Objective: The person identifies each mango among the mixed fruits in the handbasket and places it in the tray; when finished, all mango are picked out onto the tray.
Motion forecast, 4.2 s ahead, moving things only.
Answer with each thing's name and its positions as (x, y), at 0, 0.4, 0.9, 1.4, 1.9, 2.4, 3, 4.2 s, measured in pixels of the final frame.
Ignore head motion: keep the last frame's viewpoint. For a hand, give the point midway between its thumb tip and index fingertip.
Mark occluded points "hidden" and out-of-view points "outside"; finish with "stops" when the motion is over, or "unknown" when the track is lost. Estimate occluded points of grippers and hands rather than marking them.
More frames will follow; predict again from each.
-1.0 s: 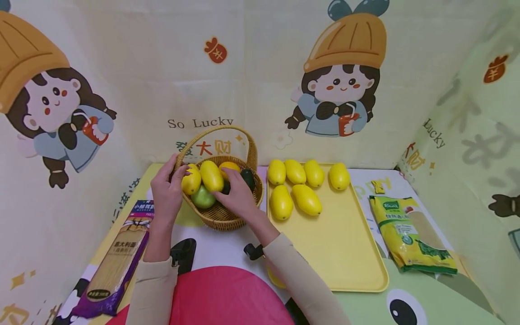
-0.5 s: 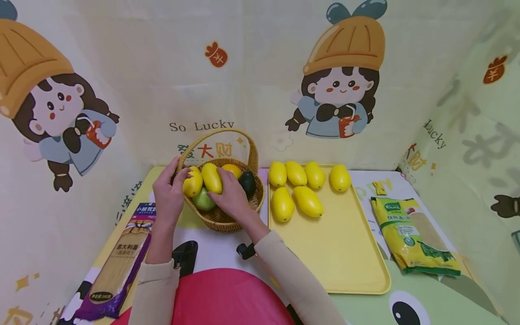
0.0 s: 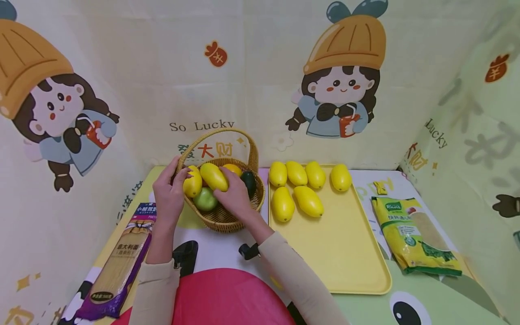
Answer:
yellow mango: (214, 177) (220, 179) (230, 181) (244, 185) (262, 186) (288, 184) (322, 190) (320, 200)
right hand: (216, 179) (222, 180) (232, 183) (247, 187) (267, 188) (293, 189) (329, 192) (331, 200)

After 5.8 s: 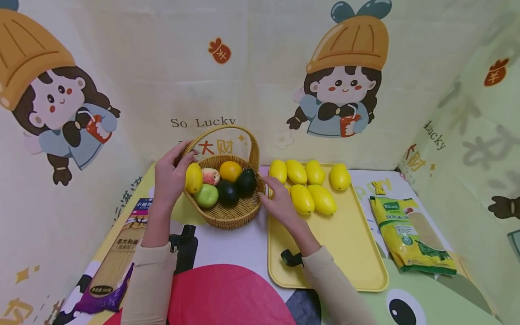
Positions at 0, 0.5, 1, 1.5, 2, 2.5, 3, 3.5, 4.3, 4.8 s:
yellow mango: (193, 178) (193, 178) (193, 178) (195, 178) (206, 182) (229, 186) (262, 190) (310, 192) (350, 199) (343, 203)
right hand: (258, 187) (212, 186) (189, 185) (192, 182) (207, 187) (231, 191) (265, 196) (314, 197) (355, 201) (350, 204)

